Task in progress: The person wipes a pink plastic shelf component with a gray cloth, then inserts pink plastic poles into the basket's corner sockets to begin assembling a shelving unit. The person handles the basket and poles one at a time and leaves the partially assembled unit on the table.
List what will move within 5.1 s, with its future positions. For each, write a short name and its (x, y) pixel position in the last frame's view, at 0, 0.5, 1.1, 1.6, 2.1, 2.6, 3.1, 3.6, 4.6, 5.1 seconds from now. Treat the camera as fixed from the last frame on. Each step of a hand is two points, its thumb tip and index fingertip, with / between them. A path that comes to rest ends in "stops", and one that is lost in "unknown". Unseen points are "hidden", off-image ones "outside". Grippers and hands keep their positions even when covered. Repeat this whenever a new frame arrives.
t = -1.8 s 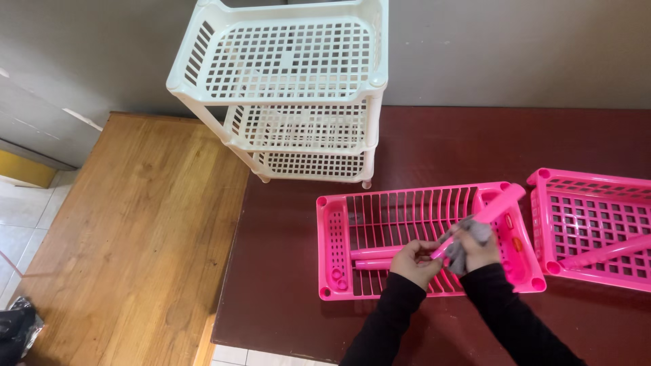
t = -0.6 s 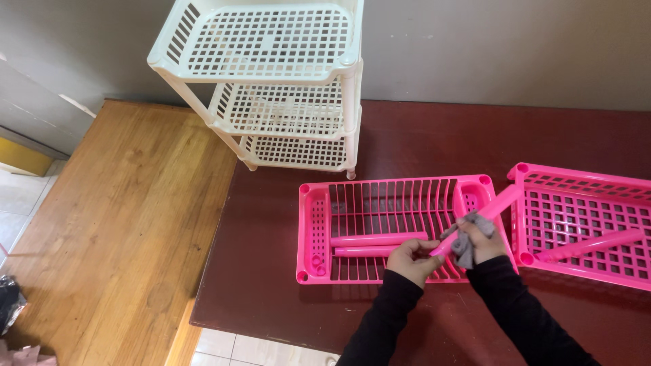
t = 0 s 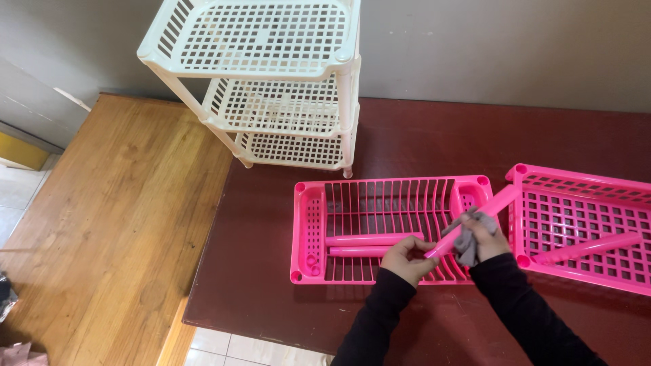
gray cloth: (472, 233) (463, 234) (472, 225) (454, 235) (446, 240) (442, 243) (442, 245) (443, 242) (461, 226) (475, 217)
pink plastic pole: (472, 222) (469, 217) (468, 218) (462, 219) (458, 220) (454, 210) (455, 209) (458, 213) (457, 223) (460, 222)
left hand: (437, 259)/(431, 250) (433, 254)/(430, 244) (432, 257)/(429, 246) (429, 257)/(425, 246) (429, 260)/(425, 246) (422, 247)/(412, 244) (426, 252)/(409, 248) (430, 255)/(413, 247) stops
right hand: (468, 217)/(463, 218) (461, 219)/(459, 218) (465, 211)/(462, 211) (449, 220)/(446, 221) (440, 225)/(439, 226) (437, 228)/(435, 222) (438, 226)/(434, 224) (437, 223)/(437, 223) (447, 216)/(446, 216) (466, 201)/(461, 204)

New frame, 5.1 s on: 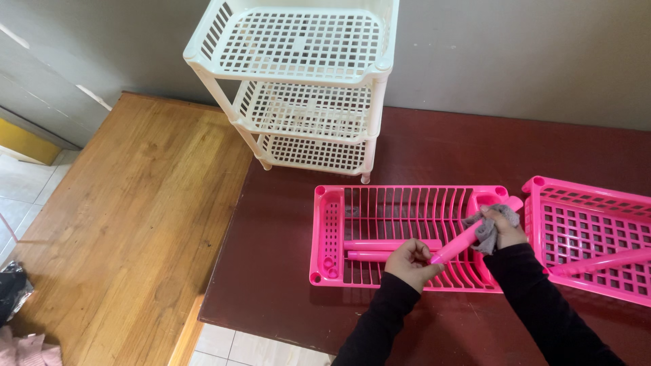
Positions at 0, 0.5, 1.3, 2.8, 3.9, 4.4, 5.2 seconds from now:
gray cloth: (490, 227) (500, 225) (455, 248) (456, 251) (452, 254) (450, 254) (458, 249)
pink plastic pole: (476, 231) (476, 235) (470, 221) (471, 225) (466, 222) (467, 219) (471, 220)
right hand: (481, 211)/(476, 214) (495, 204)/(487, 209) (454, 227)/(451, 229) (454, 230)/(452, 231) stops

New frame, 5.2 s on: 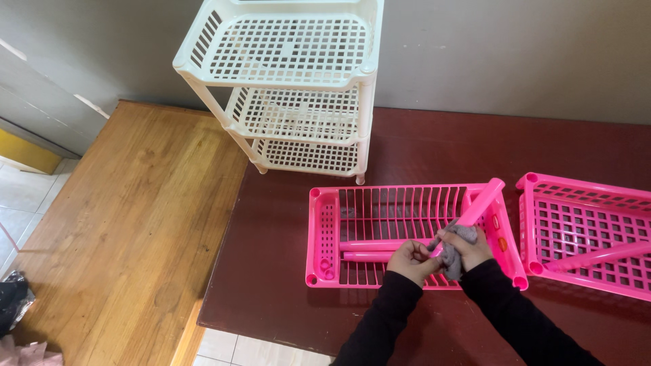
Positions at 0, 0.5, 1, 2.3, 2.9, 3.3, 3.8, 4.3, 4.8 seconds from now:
gray cloth: (455, 248) (451, 248) (448, 249) (451, 240) (480, 228) (450, 252) (463, 244) (517, 220) (457, 246)
pink plastic pole: (467, 219) (466, 219) (465, 221) (460, 223) (469, 229) (468, 219) (480, 223) (481, 241) (473, 222)
left hand: (438, 258)/(426, 252) (435, 255)/(423, 250) (432, 255)/(421, 251) (431, 259)/(416, 252) (434, 259)/(419, 256) (437, 251)/(420, 252) (447, 265)/(426, 261) (439, 265)/(416, 263) (444, 261)/(420, 260)
right hand: (446, 230)/(445, 231) (451, 227)/(450, 227) (448, 227)/(451, 225) (446, 223)/(445, 223) (473, 211)/(469, 216) (443, 234)/(441, 232) (466, 223)/(463, 225) (516, 198)/(516, 198) (454, 226)/(454, 222)

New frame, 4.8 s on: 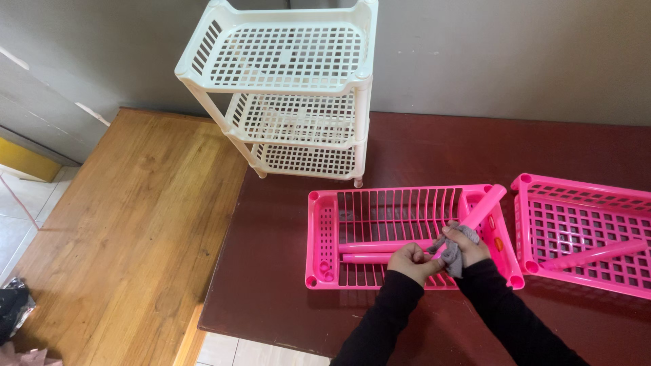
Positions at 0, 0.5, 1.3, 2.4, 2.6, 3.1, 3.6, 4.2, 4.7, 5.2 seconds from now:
gray cloth: (455, 247) (468, 241) (467, 241) outside outside (622, 244) (488, 238) (496, 234) (497, 232) (503, 229)
pink plastic pole: (469, 223) (478, 222) (476, 227) (607, 242) (600, 237) (588, 206) stops
pink plastic pole: (386, 247) (386, 247) (386, 247) (386, 247) (387, 244) (397, 242) (484, 230) (503, 227) (498, 228) (498, 228)
left hand: (442, 262)/(418, 261) (441, 258)/(418, 260) (441, 266)/(419, 266) (416, 249)/(413, 239) (392, 258)/(393, 241) (383, 251)/(386, 237) (465, 252)/(462, 237) (468, 262)/(462, 250) (460, 255)/(451, 254) (451, 254)/(446, 255)
right hand: (451, 227)/(451, 223) (476, 218)/(468, 217) (464, 225)/(462, 227) outside outside (622, 229)/(645, 231) (505, 223)/(496, 221) (494, 225)/(490, 221) (491, 219)/(481, 214) (490, 217)/(491, 215)

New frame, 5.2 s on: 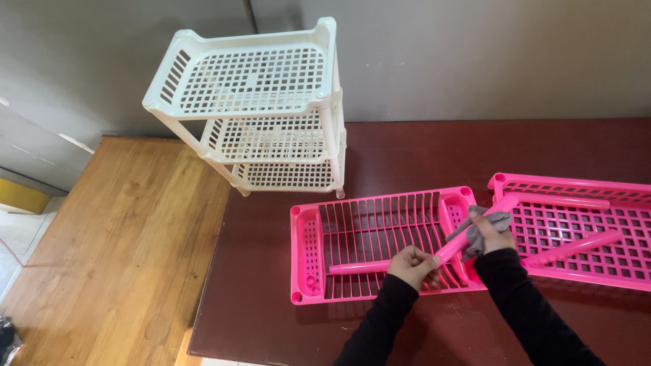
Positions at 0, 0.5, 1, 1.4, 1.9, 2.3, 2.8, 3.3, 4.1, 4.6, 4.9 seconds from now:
gray cloth: (482, 230) (484, 235) (482, 233) (487, 229) (478, 227) (485, 229) (500, 225) (494, 227) (496, 237) (490, 232) (456, 246)
pink plastic pole: (475, 230) (477, 237) (471, 237) (468, 240) (468, 233) (472, 238) (473, 241) (468, 240) (474, 247) (466, 245) (465, 235)
left hand: (435, 258)/(430, 259) (444, 269)/(434, 268) (440, 264)/(429, 263) (438, 272)/(426, 269) (439, 270)/(429, 264) (430, 261)/(427, 261) (435, 273)/(426, 267) (433, 272)/(423, 266) (438, 274)/(432, 269) (429, 273)/(418, 265) (433, 276)/(419, 267)
right hand: (469, 219)/(471, 216) (477, 223)/(472, 220) (481, 216)/(476, 214) (483, 215)/(479, 212) (472, 210)/(469, 211) (476, 218)/(475, 213) (494, 207)/(491, 211) (486, 213)/(482, 212) (486, 223)/(487, 221) (481, 217)/(483, 218) (448, 236)/(451, 233)

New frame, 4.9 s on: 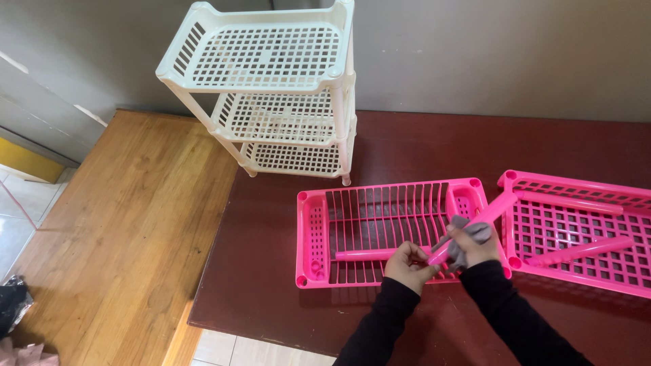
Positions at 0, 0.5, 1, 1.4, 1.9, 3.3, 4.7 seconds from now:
gray cloth: (463, 240) (454, 246) (451, 256) (486, 244) (447, 246) (457, 227) (449, 234)
pink plastic pole: (473, 228) (470, 225) (472, 230) (460, 249) (463, 232) (434, 238) (432, 244)
left hand: (438, 268)/(424, 258) (440, 267)/(428, 261) (435, 272)/(427, 261) (422, 267)/(413, 258) (415, 268)/(415, 262) (396, 257)/(390, 255) (404, 255)/(400, 255)
right hand: (455, 229)/(459, 226) (447, 234)/(452, 229) (448, 237)/(461, 232) (480, 225)/(481, 229) (439, 234)/(445, 231) (447, 211)/(450, 212) (441, 221)/(450, 219)

